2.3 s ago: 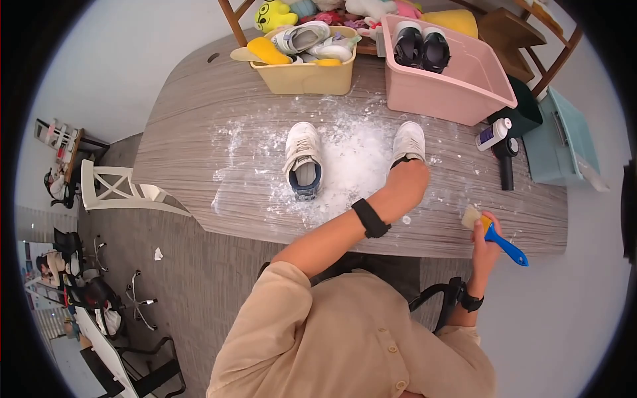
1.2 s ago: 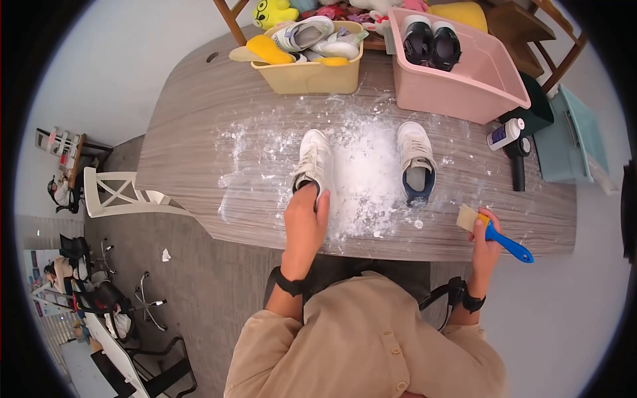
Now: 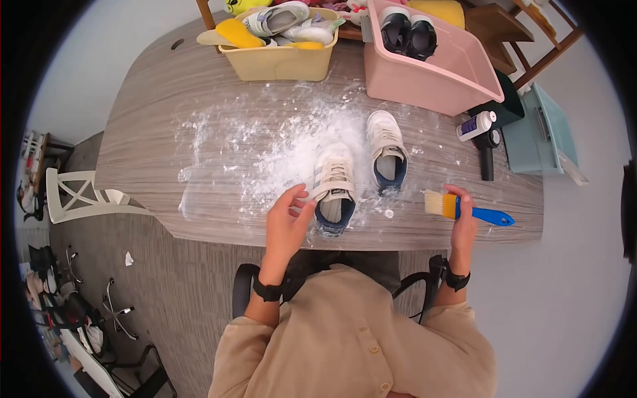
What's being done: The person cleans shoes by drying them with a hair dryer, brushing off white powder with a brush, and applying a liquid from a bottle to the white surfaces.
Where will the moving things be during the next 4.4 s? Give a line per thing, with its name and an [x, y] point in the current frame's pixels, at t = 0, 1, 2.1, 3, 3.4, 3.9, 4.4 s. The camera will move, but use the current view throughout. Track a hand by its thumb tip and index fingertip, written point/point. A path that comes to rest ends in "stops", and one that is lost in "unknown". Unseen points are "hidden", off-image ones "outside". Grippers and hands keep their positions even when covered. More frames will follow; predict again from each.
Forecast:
white sneaker with blue stripes (left shoe): [334, 187] [341, 185] [346, 182] [338, 196] [330, 195] [341, 193] [350, 200]
blue-handled brush: [468, 210] [337, 203] [389, 235] [451, 181] [445, 196] [391, 222] [393, 217]
left hand: [313, 203]/[307, 190] [329, 201]/[327, 183] [358, 229]/[333, 179] [326, 243]/[337, 199] [309, 233]/[330, 200] [322, 230]/[340, 198] [341, 224]/[334, 181]
right hand: [467, 195]/[449, 189] [350, 206]/[342, 188] [369, 219]/[381, 200] [432, 169]/[425, 170] [421, 177]/[427, 165] [371, 223]/[380, 190] [379, 211]/[382, 188]

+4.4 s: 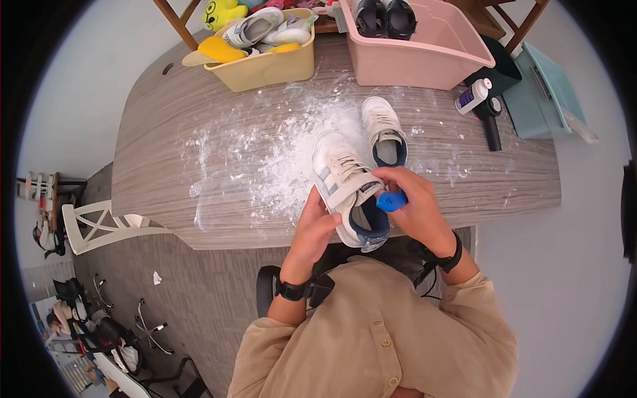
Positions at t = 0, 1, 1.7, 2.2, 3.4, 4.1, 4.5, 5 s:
blue-handled brush: [392, 201] [401, 198] [426, 176] [409, 191] [392, 174] [389, 164] [395, 183] [393, 208]
left hand: [341, 215]/[332, 173] [361, 217]/[324, 164] [353, 217]/[318, 166] [350, 217]/[313, 163] [341, 197]/[324, 175] [339, 202]/[324, 172] [344, 210]/[307, 160] [357, 218]/[317, 158]
right hand: [379, 197]/[377, 173] [386, 189]/[388, 179] [402, 170]/[411, 171] [380, 199]/[380, 179] [372, 186]/[382, 181] [374, 172]/[382, 174] [371, 189]/[372, 172] [371, 208]/[368, 192]

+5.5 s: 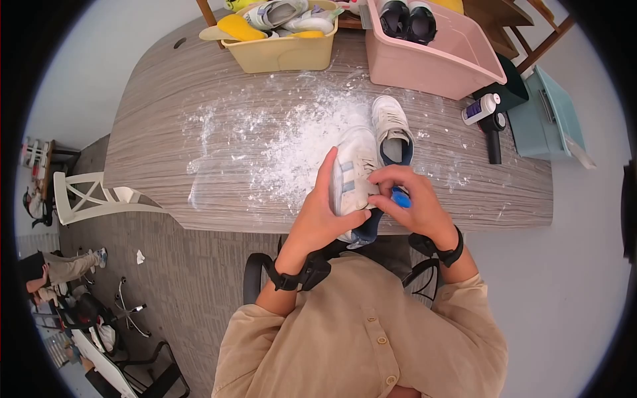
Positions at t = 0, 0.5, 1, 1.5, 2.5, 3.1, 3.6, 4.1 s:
white sneaker with blue stripes (left shoe): [355, 181] [357, 179] [355, 178] [357, 182] [356, 177] [368, 171] [369, 166] [371, 175]
blue-handled brush: [401, 199] [388, 215] [405, 200] [371, 208] [397, 184] [403, 180] [404, 182] [407, 186]
left hand: [366, 215]/[335, 153] [366, 214]/[337, 151] [352, 197]/[323, 148] [350, 199]/[339, 164] [323, 186]/[331, 157] [340, 184]/[343, 174] [374, 208]/[350, 171] [336, 191]/[354, 170]
right hand: [374, 202]/[376, 181] [377, 210]/[367, 194] [384, 212]/[385, 167] [373, 206]/[375, 177] [376, 184]/[370, 173] [388, 167]/[386, 181] [398, 159]/[382, 165] [401, 158]/[387, 183]

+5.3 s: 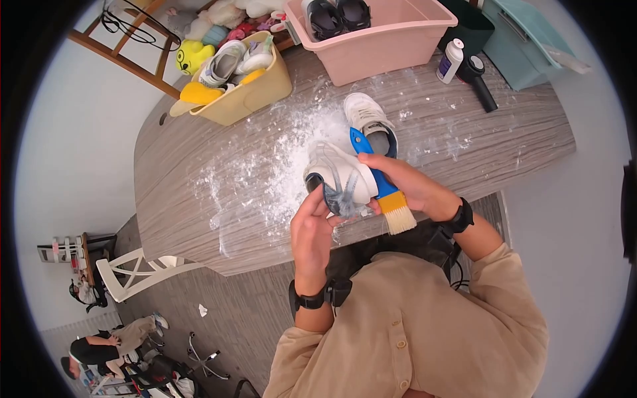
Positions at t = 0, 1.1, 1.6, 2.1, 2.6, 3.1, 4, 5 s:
white sneaker with blue stripes (left shoe): [340, 177] [334, 174] [334, 171] [333, 168] [334, 172] [347, 169] [341, 190] [351, 208]
blue-handled brush: [382, 181] [380, 181] [381, 180] [381, 173] [383, 171] [396, 160] [382, 164] [381, 170]
left hand: [311, 217]/[325, 181] [344, 196]/[339, 182] [343, 197]/[341, 182] [346, 196]/[342, 183] [345, 195]/[343, 184] [299, 206]/[296, 195] [348, 199]/[327, 176] [358, 204]/[339, 174]
right hand: [362, 156]/[358, 178] [355, 175]/[350, 169] [354, 190]/[350, 156] [356, 186]/[354, 151] [359, 188]/[356, 155] [365, 178]/[367, 145] [361, 192]/[359, 161] [362, 200]/[356, 169]

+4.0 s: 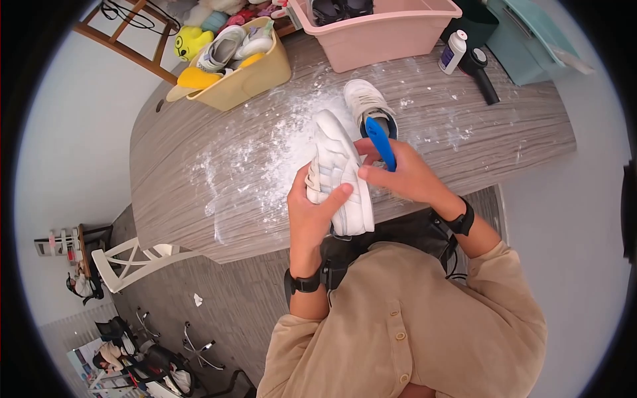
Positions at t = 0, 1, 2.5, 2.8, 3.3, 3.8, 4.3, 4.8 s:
white sneaker with blue stripes (left shoe): [340, 174] [350, 193] [352, 178] [343, 172] [322, 145] stops
blue-handled brush: [383, 149] [382, 155] [394, 169] [395, 169] [395, 164] [395, 165] [394, 176] [403, 159]
left hand: [347, 183]/[326, 161] [358, 188]/[338, 158] [372, 206]/[356, 157] [370, 203]/[344, 151] [353, 178]/[292, 155] [360, 183]/[281, 157] [364, 183]/[282, 154] [363, 188]/[290, 148]
right hand: [361, 176]/[359, 146] [362, 184]/[356, 154] [376, 161]/[361, 165] [373, 172]/[357, 161] [372, 198]/[357, 148] [374, 189]/[356, 150] [373, 202]/[359, 163] [376, 189]/[362, 155]

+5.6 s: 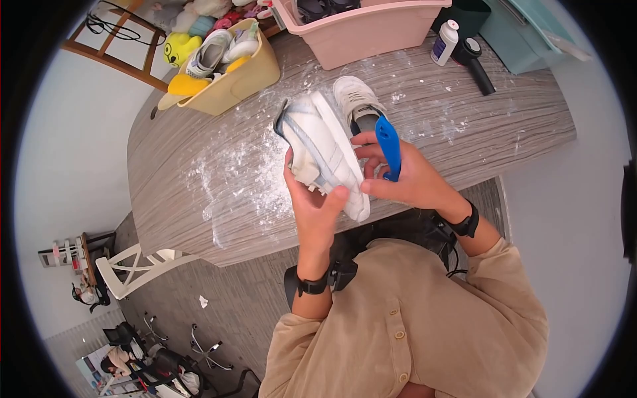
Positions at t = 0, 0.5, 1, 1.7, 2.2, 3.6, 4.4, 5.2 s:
white sneaker with blue stripes (left shoe): [321, 153] [330, 162] [334, 174] [338, 188] [338, 184] [333, 155] [321, 155] [319, 167]
blue-handled brush: [390, 151] [394, 146] [388, 150] [385, 149] [391, 165] [385, 160] [403, 162] [379, 146]
left hand: [346, 183]/[295, 149] [347, 179]/[303, 156] [336, 185]/[298, 149] [346, 190]/[314, 156] [349, 193]/[323, 162] [371, 199]/[316, 160] [332, 184]/[307, 156] [326, 201]/[296, 166]
right hand: [364, 190]/[354, 143] [365, 181]/[359, 139] [362, 184]/[353, 141] [359, 185]/[347, 142] [364, 199]/[349, 152] [361, 168]/[351, 142] [385, 152]/[367, 147] [381, 115]/[367, 135]

